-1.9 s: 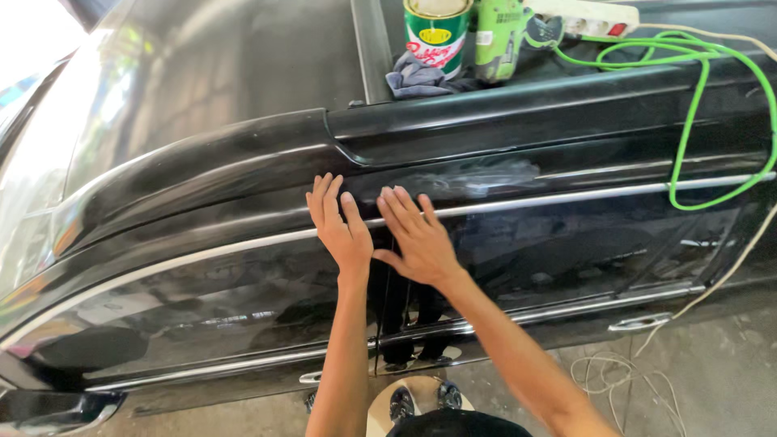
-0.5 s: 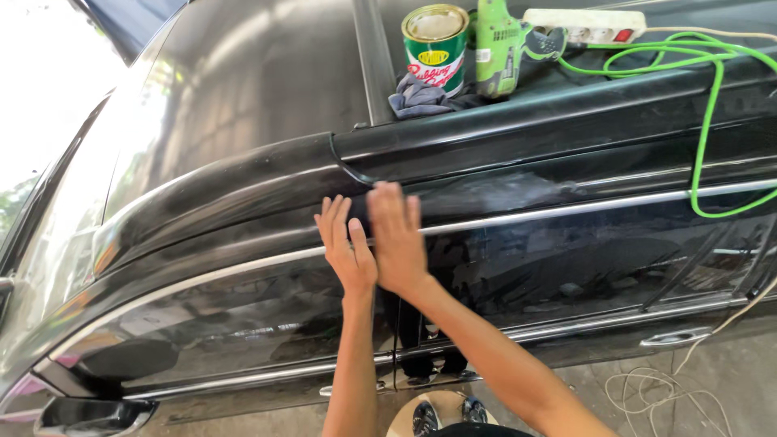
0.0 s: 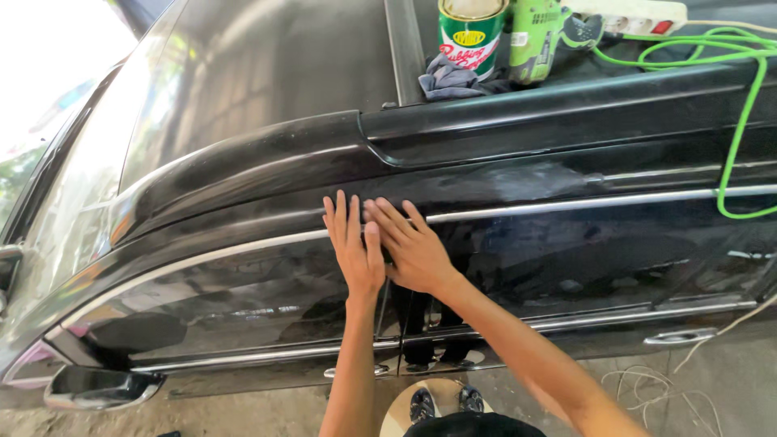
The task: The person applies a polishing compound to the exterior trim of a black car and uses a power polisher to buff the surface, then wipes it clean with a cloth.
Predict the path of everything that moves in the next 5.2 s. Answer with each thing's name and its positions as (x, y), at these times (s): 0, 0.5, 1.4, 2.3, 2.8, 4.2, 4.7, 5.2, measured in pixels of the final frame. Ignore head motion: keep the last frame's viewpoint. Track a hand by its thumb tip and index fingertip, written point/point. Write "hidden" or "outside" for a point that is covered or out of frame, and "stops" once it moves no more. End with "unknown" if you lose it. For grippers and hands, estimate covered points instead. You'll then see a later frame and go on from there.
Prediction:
green electric polisher: (534, 34) (534, 34) (534, 34) hidden hidden outside (702, 367) (576, 349)
left hand: (370, 225)/(355, 199) (476, 234)/(452, 200) (532, 219)/(511, 186) (336, 246)/(308, 225) (435, 224)/(413, 199) (577, 78)/(507, 1) (610, 357)/(595, 338) (554, 388)/(531, 381)
right hand: (379, 258)/(374, 208) (506, 222)/(546, 182) (534, 192)/(576, 158) (349, 267)/(345, 219) (438, 257)/(463, 210) outside (679, 363)/(675, 343) (594, 377)/(593, 348)

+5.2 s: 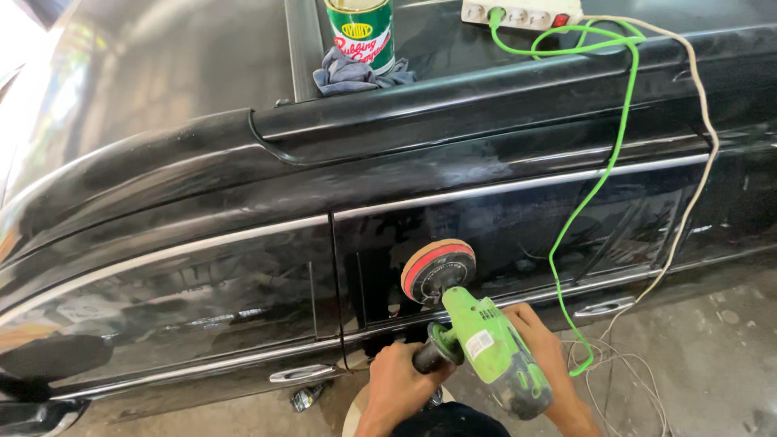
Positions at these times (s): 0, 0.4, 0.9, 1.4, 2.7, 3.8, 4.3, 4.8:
green electric polisher: (476, 328) (437, 301) (353, 266) (283, 254) (253, 255) (333, 246) (277, 252) (296, 245)
left hand: (453, 367)/(436, 361) (412, 340)/(390, 329) (332, 302)/(312, 305) (267, 296)/(256, 293) (204, 292)/(185, 292) (274, 277)/(254, 274) (224, 290)/(206, 291) (243, 281)/(225, 278)
right hand: (491, 353)/(491, 325) (448, 333)/(449, 300) (358, 299)/(372, 280) (303, 297)/(307, 252) (261, 297)/(271, 258) (359, 319)/(357, 276) (310, 313)/(301, 265) (315, 298)/(320, 259)

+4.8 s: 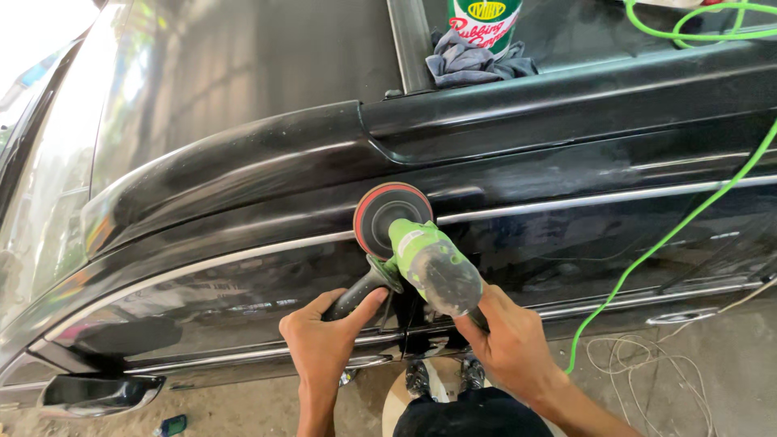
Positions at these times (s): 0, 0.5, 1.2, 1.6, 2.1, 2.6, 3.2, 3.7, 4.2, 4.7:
green electric polisher: (422, 254) (497, 258) (496, 255) (524, 257) (557, 256) (579, 256) (593, 256) (611, 255) (629, 255) (654, 257)
left hand: (378, 293)/(351, 287) (450, 291)/(419, 287) (451, 287)/(420, 282) (478, 288)/(445, 283) (512, 285)/(477, 280) (533, 283)/(494, 275) (549, 282)/(508, 272) (567, 280)/(525, 272) (586, 279)/(542, 270) (610, 280)/(565, 270)
right hand: (457, 315)/(464, 274) (522, 319)/(533, 294) (516, 315)/(528, 294) (540, 315)/(553, 298) (568, 316)/(581, 301) (588, 313)/(602, 299) (602, 313)/(613, 301) (617, 311)/(628, 301) (633, 314)/(645, 301) (655, 316)/(668, 303)

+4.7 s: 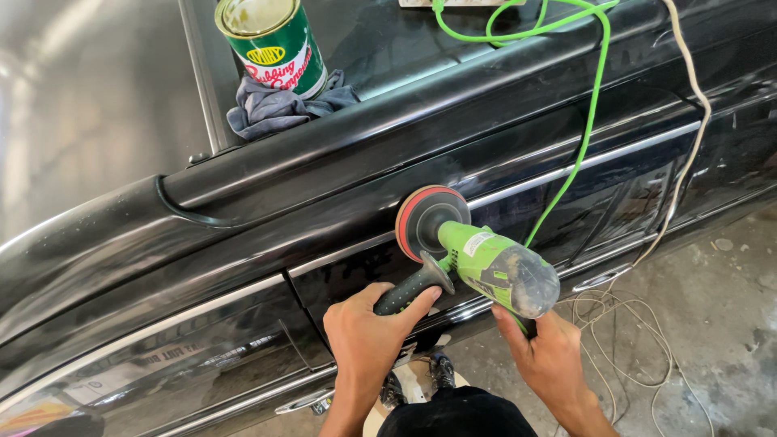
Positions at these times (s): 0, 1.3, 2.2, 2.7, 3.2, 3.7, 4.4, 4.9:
green electric polisher: (481, 256) (462, 269) (516, 254) (454, 263) (567, 238) (558, 228) (487, 246) (419, 260)
left hand: (430, 292)/(398, 287) (415, 310)/(383, 309) (467, 285)/(436, 281) (409, 304)/(376, 302) (518, 268)/(476, 263) (509, 256)/(465, 247) (432, 281)/(398, 271) (365, 303)/(336, 298)
right hand: (497, 311)/(510, 296) (480, 323)/(491, 306) (530, 306)/(544, 291) (478, 317)/(490, 299) (569, 295)/(582, 285) (556, 276)/(569, 265) (497, 289)/(508, 274) (439, 306)/(446, 289)

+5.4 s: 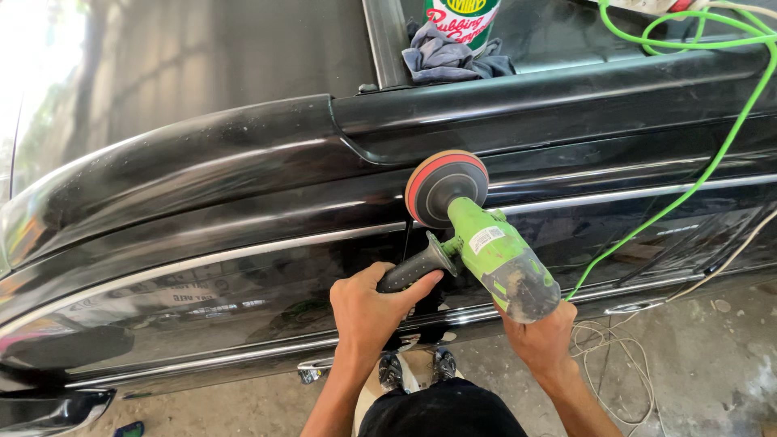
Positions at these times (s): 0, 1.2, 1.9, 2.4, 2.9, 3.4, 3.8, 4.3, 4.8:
green electric polisher: (487, 240) (390, 255) (360, 259) (331, 261) (316, 263) (303, 265) (278, 273) (255, 264) (268, 235)
left hand: (435, 274)/(405, 272) (346, 294)/(318, 289) (322, 297)/(300, 295) (301, 298)/(281, 297) (288, 301)/(268, 301) (275, 302)/(258, 301) (253, 312)/(240, 310) (237, 315)/(232, 336) (248, 299)/(256, 331)
right hand: (495, 292)/(504, 279) (411, 303)/(426, 259) (382, 302)/(394, 257) (353, 305)/(363, 256) (337, 303)/(347, 258) (326, 301)/(331, 260) (326, 311)/(309, 261) (290, 307)/(297, 257) (304, 273)/(331, 247)

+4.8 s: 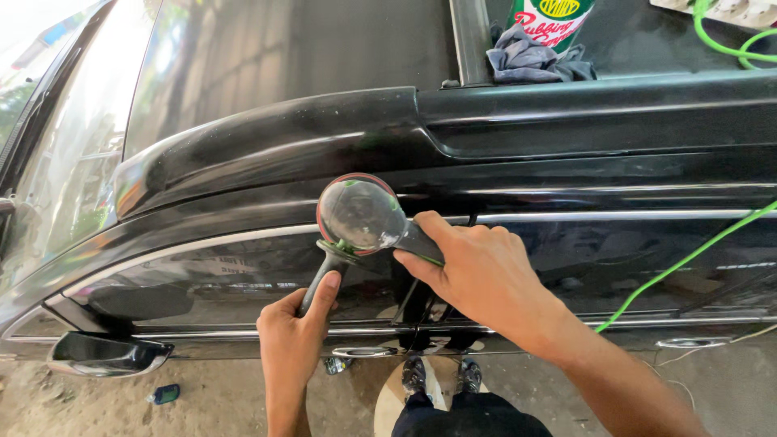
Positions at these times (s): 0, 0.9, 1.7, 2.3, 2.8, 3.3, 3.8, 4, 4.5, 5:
green electric polisher: (361, 216) (438, 201) (561, 197) (604, 199) (629, 198) (663, 199) (715, 200) (743, 201) outside outside
left hand: (331, 275)/(330, 307) (398, 261)/(381, 305) (502, 253)/(476, 289) (541, 252)/(505, 292) (564, 248)/(525, 287) (596, 247)/(553, 286) (647, 248)/(596, 284) (672, 250)/(620, 284) (728, 258)/(668, 294) (739, 259)/(674, 281)
right hand: (399, 254)/(423, 233) (476, 246)/(509, 227) (591, 255)/(622, 226) (631, 258)/(672, 246) (654, 258)/(688, 242) (686, 257)/(722, 244) (735, 262)/(773, 257) (760, 265)/outside outside outside

